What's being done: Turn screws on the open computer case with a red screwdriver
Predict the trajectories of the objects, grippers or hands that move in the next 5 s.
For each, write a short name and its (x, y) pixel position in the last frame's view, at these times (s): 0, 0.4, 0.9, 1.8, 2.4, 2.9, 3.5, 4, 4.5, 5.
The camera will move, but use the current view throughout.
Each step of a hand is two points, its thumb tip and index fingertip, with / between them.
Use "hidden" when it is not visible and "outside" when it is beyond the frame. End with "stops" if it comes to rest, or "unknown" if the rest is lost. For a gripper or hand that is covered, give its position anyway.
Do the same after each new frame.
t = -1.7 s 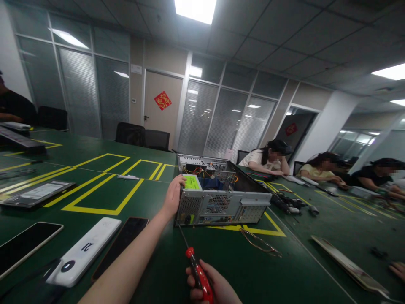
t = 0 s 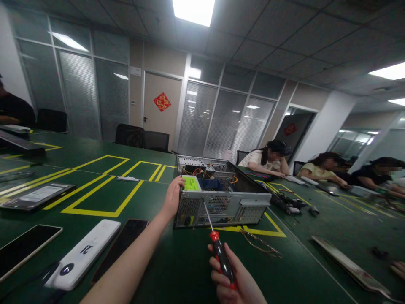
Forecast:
right hand: (223, 244)/(213, 254) (219, 244)/(207, 251) (222, 242)/(211, 249) (227, 246)/(224, 260) (218, 246)/(212, 255) (217, 246)/(214, 258) (226, 242)/(224, 260) (225, 240)/(218, 248) (225, 241)/(218, 249) (223, 242)/(212, 252)

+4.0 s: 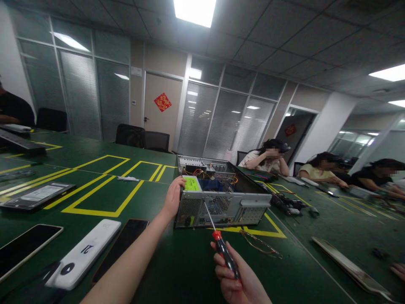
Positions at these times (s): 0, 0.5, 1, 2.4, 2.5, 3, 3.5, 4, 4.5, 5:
red and black screwdriver: (220, 243) (220, 244) (217, 246) (203, 242) (203, 243) (189, 243) (195, 246) (186, 244) (193, 245) (197, 241)
right hand: (225, 240)/(218, 248) (225, 241)/(218, 249) (223, 242)/(213, 252) (209, 238)/(200, 249) (206, 237)/(198, 252) (201, 276)/(184, 242) (198, 247)/(185, 256) (197, 276)/(179, 250) (204, 254)/(185, 248) (205, 257)/(192, 259)

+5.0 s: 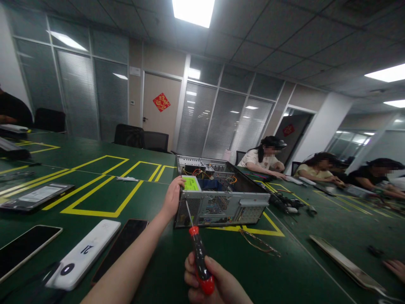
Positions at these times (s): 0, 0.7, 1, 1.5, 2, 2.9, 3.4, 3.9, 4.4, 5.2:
red and black screwdriver: (197, 241) (189, 242) (197, 242) (215, 254) (214, 260) (214, 261) (211, 265) (205, 261) stops
right hand: (205, 256)/(192, 258) (200, 266)/(183, 246) (202, 255)/(193, 257) (222, 273)/(213, 272) (219, 265)/(210, 274) (219, 265)/(210, 274) (211, 267)/(204, 272) (218, 281)/(204, 271) (219, 277)/(204, 268) (220, 280)/(207, 256)

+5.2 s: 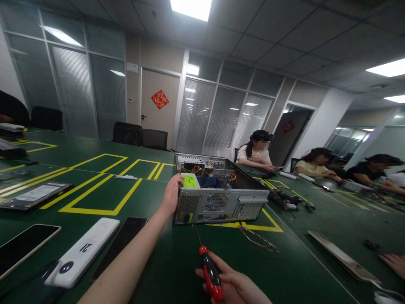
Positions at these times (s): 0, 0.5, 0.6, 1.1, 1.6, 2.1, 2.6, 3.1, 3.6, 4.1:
red and black screwdriver: (206, 259) (211, 259) (209, 260) (212, 257) (209, 245) (207, 235) (206, 236) (196, 237) stops
right hand: (219, 275)/(206, 252) (216, 259)/(208, 269) (218, 259)/(206, 268) (220, 266)/(211, 257) (216, 250)/(205, 244) (213, 240)/(205, 235) (212, 239)/(206, 236) (201, 236)/(186, 243) (199, 237)/(185, 245) (199, 239)/(189, 246)

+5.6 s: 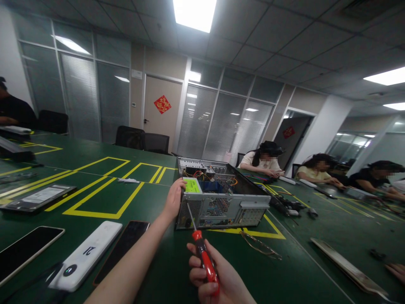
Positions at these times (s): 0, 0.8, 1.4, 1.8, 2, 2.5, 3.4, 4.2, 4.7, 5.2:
red and black screwdriver: (200, 245) (199, 245) (201, 245) (201, 245) (201, 245) (214, 258) (212, 267) stops
right hand: (204, 237)/(194, 247) (200, 244)/(193, 256) (204, 243)/(197, 255) (204, 243)/(202, 257) (204, 242)/(198, 255) (217, 254)/(209, 267) (215, 260)/(211, 271) (216, 263)/(205, 272) (217, 263)/(209, 275) (216, 267)/(211, 283)

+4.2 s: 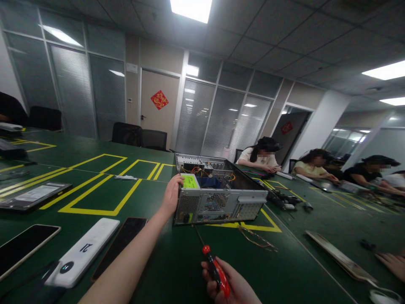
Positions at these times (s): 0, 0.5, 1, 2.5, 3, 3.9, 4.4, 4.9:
red and black screwdriver: (209, 258) (209, 257) (211, 257) (209, 258) (210, 258) (214, 255) (223, 236) (223, 237)
right hand: (213, 256)/(203, 264) (214, 256)/(206, 267) (213, 259)/(209, 274) (213, 258)/(204, 268) (214, 258)/(208, 271) (218, 253)/(213, 261) (230, 240)/(220, 240) (229, 237)/(220, 238)

